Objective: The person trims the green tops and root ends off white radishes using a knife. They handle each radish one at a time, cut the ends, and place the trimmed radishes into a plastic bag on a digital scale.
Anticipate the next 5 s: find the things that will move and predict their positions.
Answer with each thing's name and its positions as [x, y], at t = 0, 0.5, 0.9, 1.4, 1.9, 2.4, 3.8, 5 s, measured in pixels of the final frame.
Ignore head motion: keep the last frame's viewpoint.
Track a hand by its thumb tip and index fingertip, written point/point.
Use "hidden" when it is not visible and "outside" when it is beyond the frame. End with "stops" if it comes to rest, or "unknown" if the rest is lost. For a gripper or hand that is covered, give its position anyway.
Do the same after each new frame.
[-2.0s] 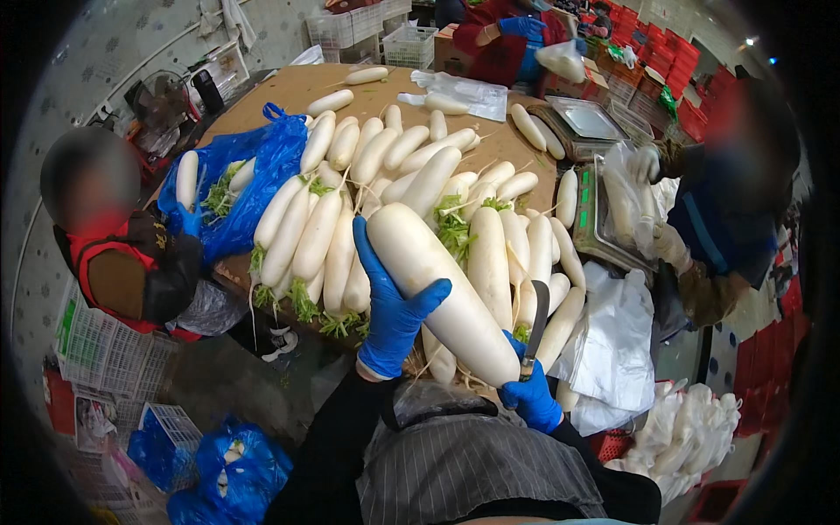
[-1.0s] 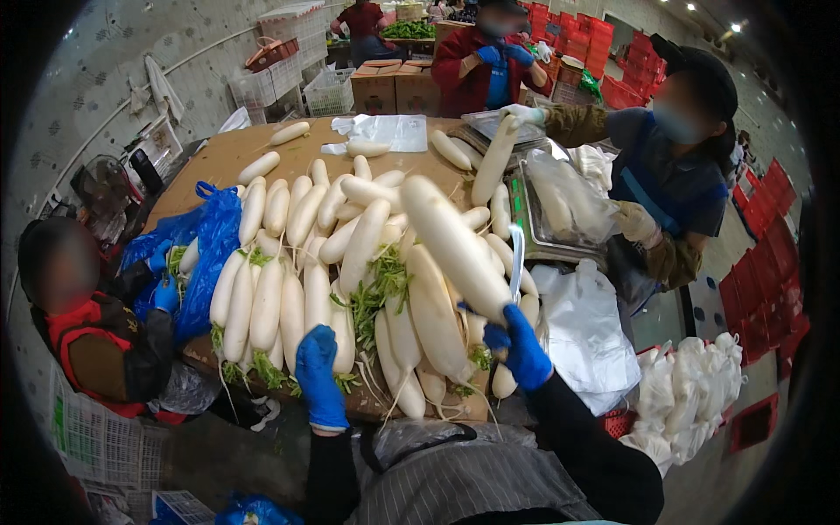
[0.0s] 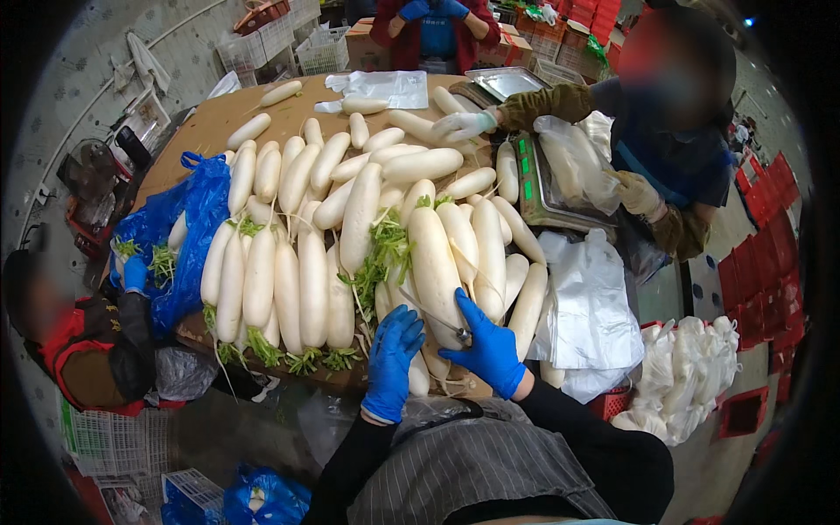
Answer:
curved knife: [440, 322] [492, 302] [437, 338] [400, 316] [429, 281] [444, 314] [447, 324] hidden
white radish: [434, 273] [416, 303] [360, 336] [374, 376] [364, 372] [375, 338] [360, 338] [669, 353]
left hand: [394, 324]/[402, 308] [360, 308]/[380, 275] [303, 311]/[335, 288] [388, 347]/[362, 306] [375, 346]/[345, 309] [267, 300]/[286, 265] [309, 330]/[340, 300] [322, 263]/[300, 240]
right hand: [441, 354]/[460, 294] [492, 365]/[466, 351] [423, 402]/[412, 351] [426, 334]/[437, 311] [447, 302]/[460, 292] [471, 370]/[440, 372] [433, 379]/[417, 347] [645, 380]/[632, 378]

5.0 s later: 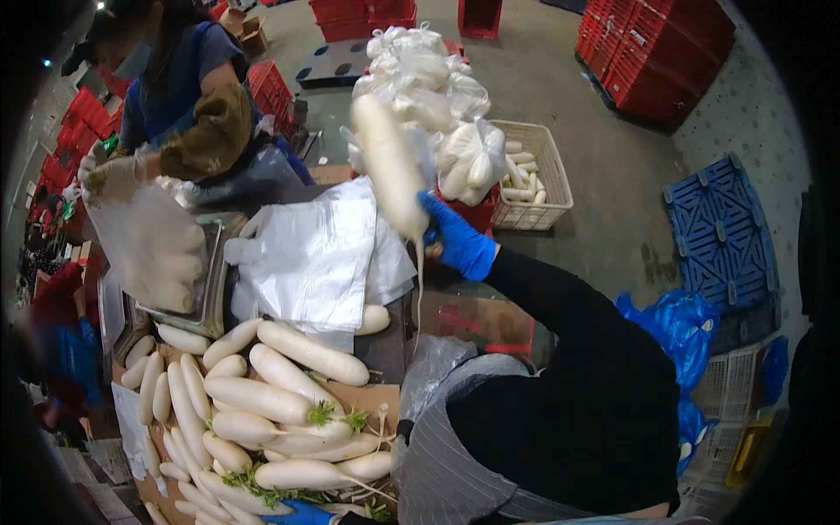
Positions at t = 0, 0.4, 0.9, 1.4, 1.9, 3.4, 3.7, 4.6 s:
curved knife: hidden [539, 88] [263, 358] [316, 441] [302, 403] [288, 489] [248, 457] [343, 463]
white radish: [390, 164] [567, 119] hidden hidden hidden hidden hidden hidden
white radish: [233, 462] [233, 462] [233, 462] [228, 462] [246, 495] [328, 507] [321, 518] outside
left hand: [285, 495]/[266, 511] [268, 476]/[244, 498] [272, 471]/[246, 490] [275, 466]/[239, 484] [284, 507]/[270, 483] [345, 496]/[312, 501] outside/[300, 503] outside
right hand: [417, 196]/[412, 212] [517, 100]/[504, 99] [283, 403]/[279, 403] [357, 460]/[352, 463] [342, 426]/[338, 431] [299, 471]/[291, 459] [298, 473]/[282, 469] [368, 463]/[362, 460]

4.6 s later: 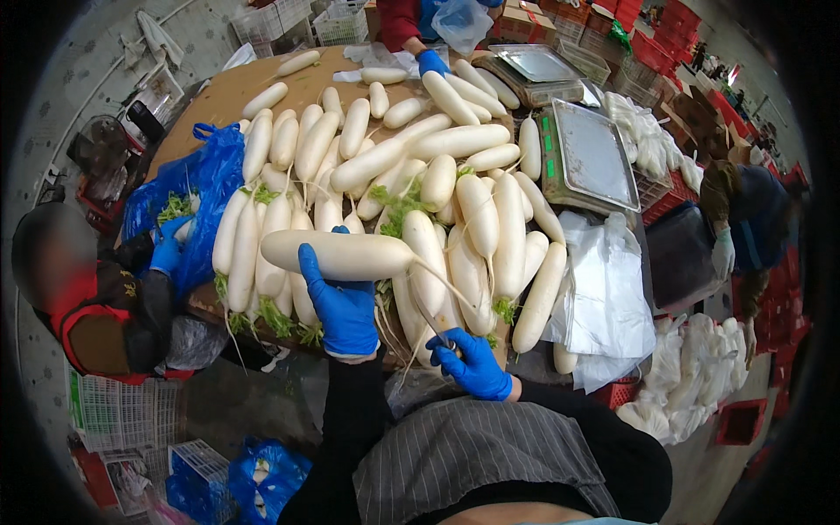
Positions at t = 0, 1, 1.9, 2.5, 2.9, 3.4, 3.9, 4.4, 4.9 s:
curved knife: [430, 322] [490, 202] [513, 264] [481, 299] [405, 278] [429, 279] [462, 264] [450, 252] [418, 302]
white radish: [337, 253] [419, 182] [402, 121] stops
white radish: [424, 260] [421, 257] [414, 261] [376, 316] [388, 318] [358, 305] [377, 281] [354, 272] [330, 285]
left hand: [304, 252]/[324, 232] [434, 267]/[406, 240] [430, 294]/[393, 261] [374, 311]/[383, 284] [411, 338]/[381, 282] [378, 316]/[352, 272] [306, 276]/[318, 240] [343, 282]/[346, 254] [316, 286]/[333, 264]
right hand: [436, 348]/[433, 340] [486, 222]/[456, 229] [488, 300]/[479, 288] [465, 305]/[457, 298] [436, 305]/[444, 292] [458, 302]/[462, 322] [451, 306]/[433, 311] [461, 277]/[430, 297] [427, 335]/[418, 336]

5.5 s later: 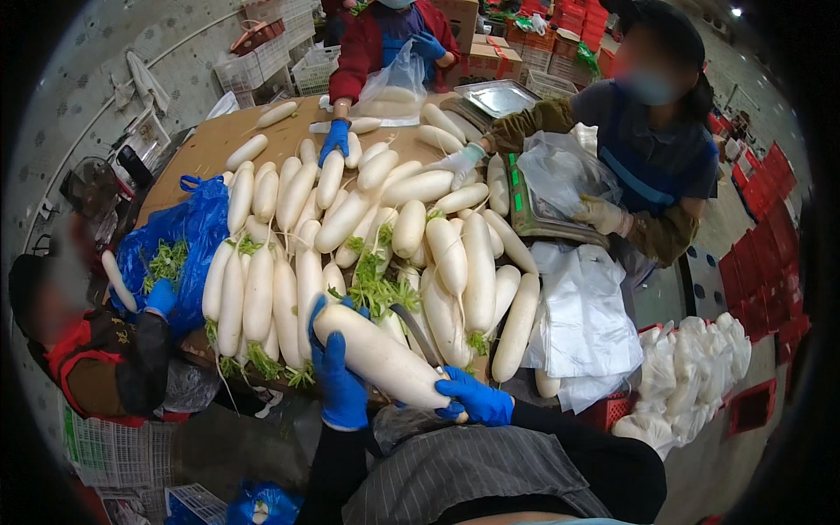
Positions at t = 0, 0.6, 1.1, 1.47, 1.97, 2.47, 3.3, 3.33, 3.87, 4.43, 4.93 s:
curved knife: [423, 341] [474, 244] [447, 277] [462, 312] [390, 318] [411, 328] [403, 307] [408, 323] [412, 327] [415, 330] [409, 357]
white radish: [385, 360] [427, 230] [395, 183] stops
white radish: [391, 331] [391, 331] [377, 360] [353, 362] [365, 375] [327, 360] [280, 346] [273, 346] [280, 353] [347, 353] [362, 364]
left hand: [336, 334]/[326, 303] [358, 340]/[354, 328] [410, 364]/[369, 329] [381, 365]/[391, 335] [399, 387]/[363, 344] [371, 357]/[352, 330] [283, 348]/[288, 319] [277, 349]/[283, 321] [275, 353]/[283, 329] [303, 348]/[312, 317] [281, 335]/[306, 316]
right hand: [431, 386]/[411, 385] [461, 255]/[458, 267] [428, 320]/[418, 307] [464, 328]/[459, 328] [422, 338]/[427, 323] [424, 362]/[422, 355] [417, 330]/[394, 350] [416, 342]/[397, 360] [369, 326]/[363, 338] [432, 372]/[413, 393] [418, 398]/[412, 348]

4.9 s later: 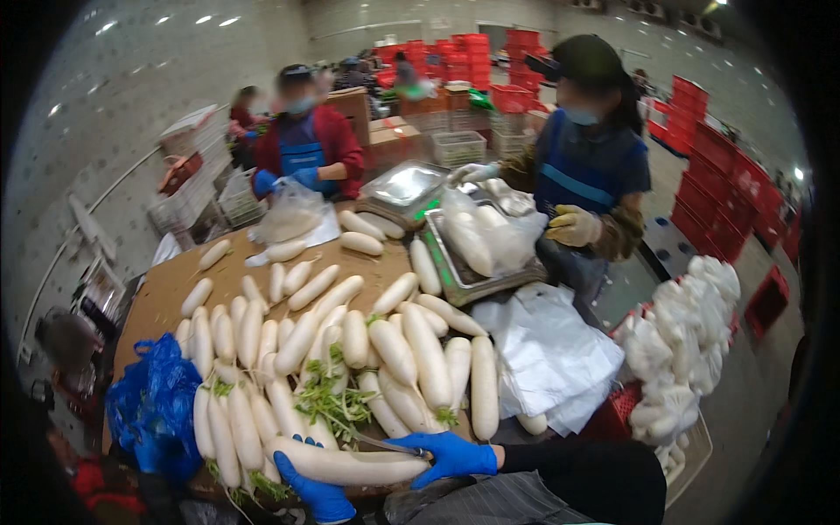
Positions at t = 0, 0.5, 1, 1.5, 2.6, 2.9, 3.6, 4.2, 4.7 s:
curved knife: [391, 446] [400, 438] [417, 358] [371, 296] [475, 357] [473, 365] [399, 426] [396, 420] [395, 414]
white radish: [348, 463] [366, 471] [373, 370] [333, 265] [341, 261] stops
white radish: [392, 350] [392, 350] [392, 350] [392, 350] [392, 350] [396, 341] [372, 459] [329, 468] [351, 447]
bunch of cut radish greens: [331, 400] [331, 400] [331, 400] [331, 400] [369, 433] [348, 440] stops
left hand: [275, 456]/[294, 435] [269, 448]/[284, 437] [265, 466]/[272, 453] [315, 416]/[311, 405] [386, 402]/[367, 382] [420, 351]/[377, 329] [386, 467]/[361, 437] [333, 469]/[316, 447] [278, 445]/[284, 420]
right hand: [413, 478]/[391, 438] [438, 473]/[421, 477] [421, 383]/[411, 387] [365, 333]/[353, 322] [458, 390]/[449, 383] [456, 401]/[447, 394] [419, 433]/[420, 427] [421, 438]/[429, 439] [412, 460]/[395, 450]

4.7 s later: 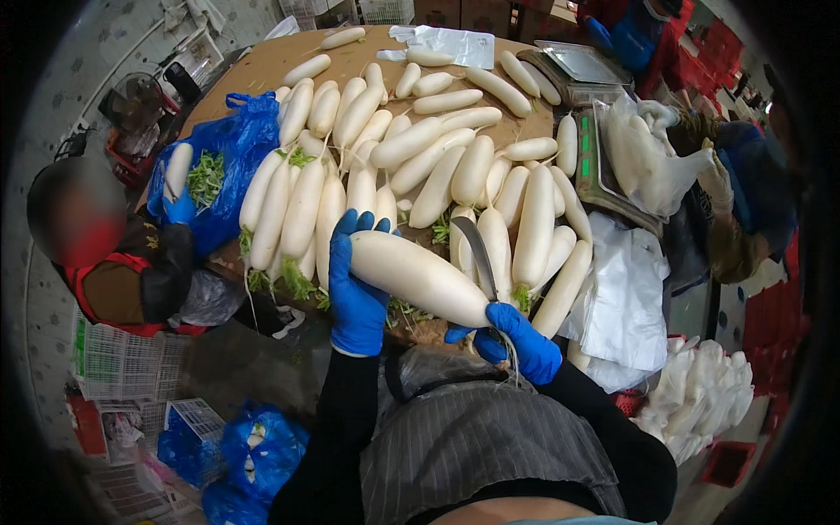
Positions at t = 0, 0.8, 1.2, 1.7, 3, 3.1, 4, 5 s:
curved knife: [483, 266] [493, 261] [478, 251] [499, 294] [507, 278] [514, 275] [494, 275] [504, 279]
white radish: [420, 278] [421, 261] [416, 260] [448, 295] [474, 101] [500, 65] hidden hidden
white radish: hidden hidden hidden hidden hidden hidden [419, 64] [472, 104]
left hand: [338, 242]/[359, 216] [353, 233]/[380, 201] [359, 229]/[365, 206] [372, 236]/[393, 237] [453, 89]/[469, 98] [448, 60]/[467, 68] [423, 76]/[412, 69] [428, 207]/[421, 186]
right hand: [473, 326]/[456, 304] [488, 312]/[465, 304] [472, 317]/[460, 268] [495, 339]/[473, 315] [488, 307]/[482, 287] [490, 305]/[485, 284] [485, 304]/[478, 284] [492, 299]/[488, 281]

